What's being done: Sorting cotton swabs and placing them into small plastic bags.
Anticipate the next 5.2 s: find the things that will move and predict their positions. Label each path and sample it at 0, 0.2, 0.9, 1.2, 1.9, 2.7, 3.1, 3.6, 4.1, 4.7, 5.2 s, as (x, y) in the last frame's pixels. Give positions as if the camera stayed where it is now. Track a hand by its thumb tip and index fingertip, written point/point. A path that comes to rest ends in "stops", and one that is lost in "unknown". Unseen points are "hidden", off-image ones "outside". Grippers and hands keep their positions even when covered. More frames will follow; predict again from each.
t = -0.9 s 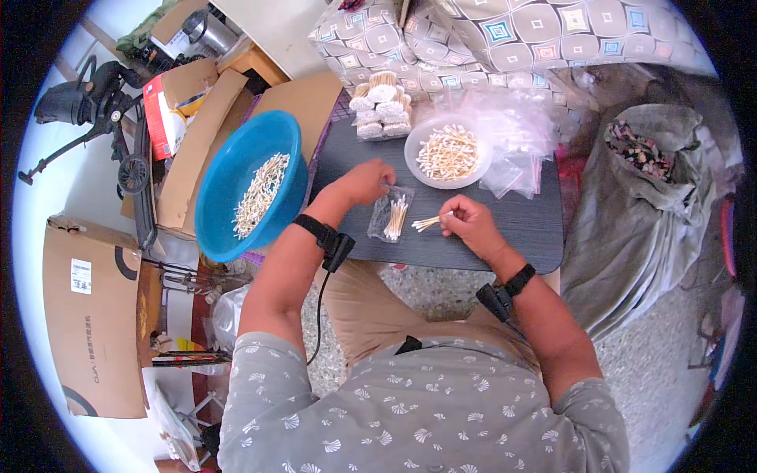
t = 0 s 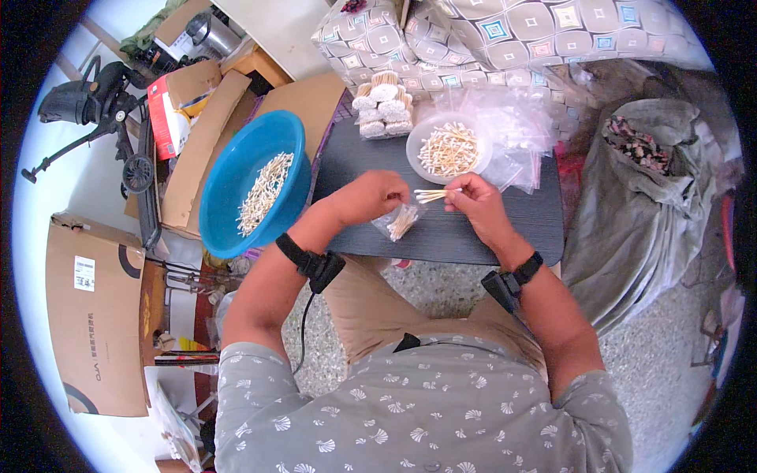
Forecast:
small clear plastic bag of cotton swabs: (401, 219) (404, 221) (411, 221) (408, 219) (385, 217) (367, 166) (379, 157) (382, 160) stops
small bunch of cotton swabs: (435, 194) (432, 197) (421, 213) hidden hidden hidden hidden hidden hidden hidden hidden
pair of wooden cotton swabs: hidden hidden hidden hidden hidden hidden hidden hidden hidden (422, 134) (431, 156)
left hand: (399, 203)/(402, 199) (403, 207)/(407, 202) (409, 209)/(412, 202) (412, 208)/(414, 201) (386, 205)/(387, 199) (372, 148)/(370, 145) (383, 141)/(386, 132) (434, 147)/(436, 137) (445, 151)/(439, 146) (421, 136)/(424, 136) (426, 151)/(430, 152)
right hand: (450, 194)/(449, 191) (447, 197)/(447, 193) (438, 208)/(439, 203) (430, 208)/(431, 200) (421, 223)/(407, 202) (463, 216)/(457, 209) (462, 215)/(457, 208) (461, 216)/(457, 210) (460, 215)/(456, 211) (461, 212)/(457, 203) (458, 202)/(456, 191)

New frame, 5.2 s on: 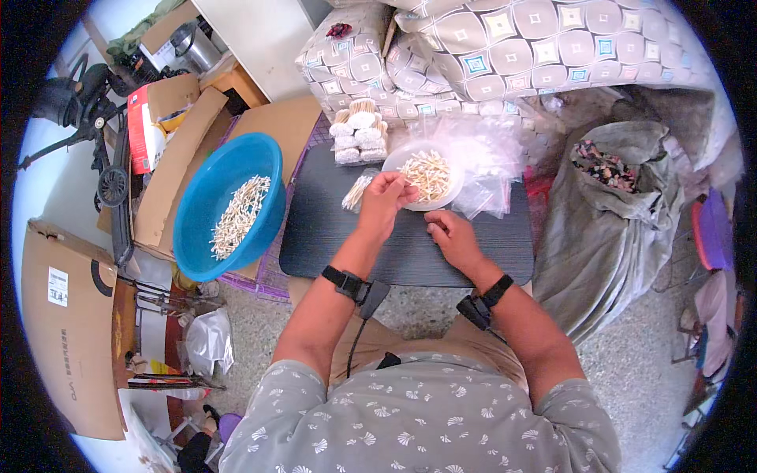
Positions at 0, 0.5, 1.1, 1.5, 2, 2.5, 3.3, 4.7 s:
pair of wooden cotton swabs: (406, 183) (416, 233) (416, 236) (423, 237) (429, 235) (429, 232) (417, 236) (422, 228)
left hand: (401, 179)/(404, 179) (406, 226)/(410, 224) (402, 229)/(413, 224) (406, 233)/(414, 227) (413, 234)/(420, 231) (429, 246)/(424, 247) (413, 233)/(420, 232) (406, 223)/(414, 224)
right hand: (431, 227)/(428, 217) (427, 245)/(423, 242) (424, 245)/(424, 242) (426, 244)/(428, 240) (431, 239)/(431, 236) (431, 239)/(432, 236) (422, 246)/(424, 240) (445, 225)/(447, 218)

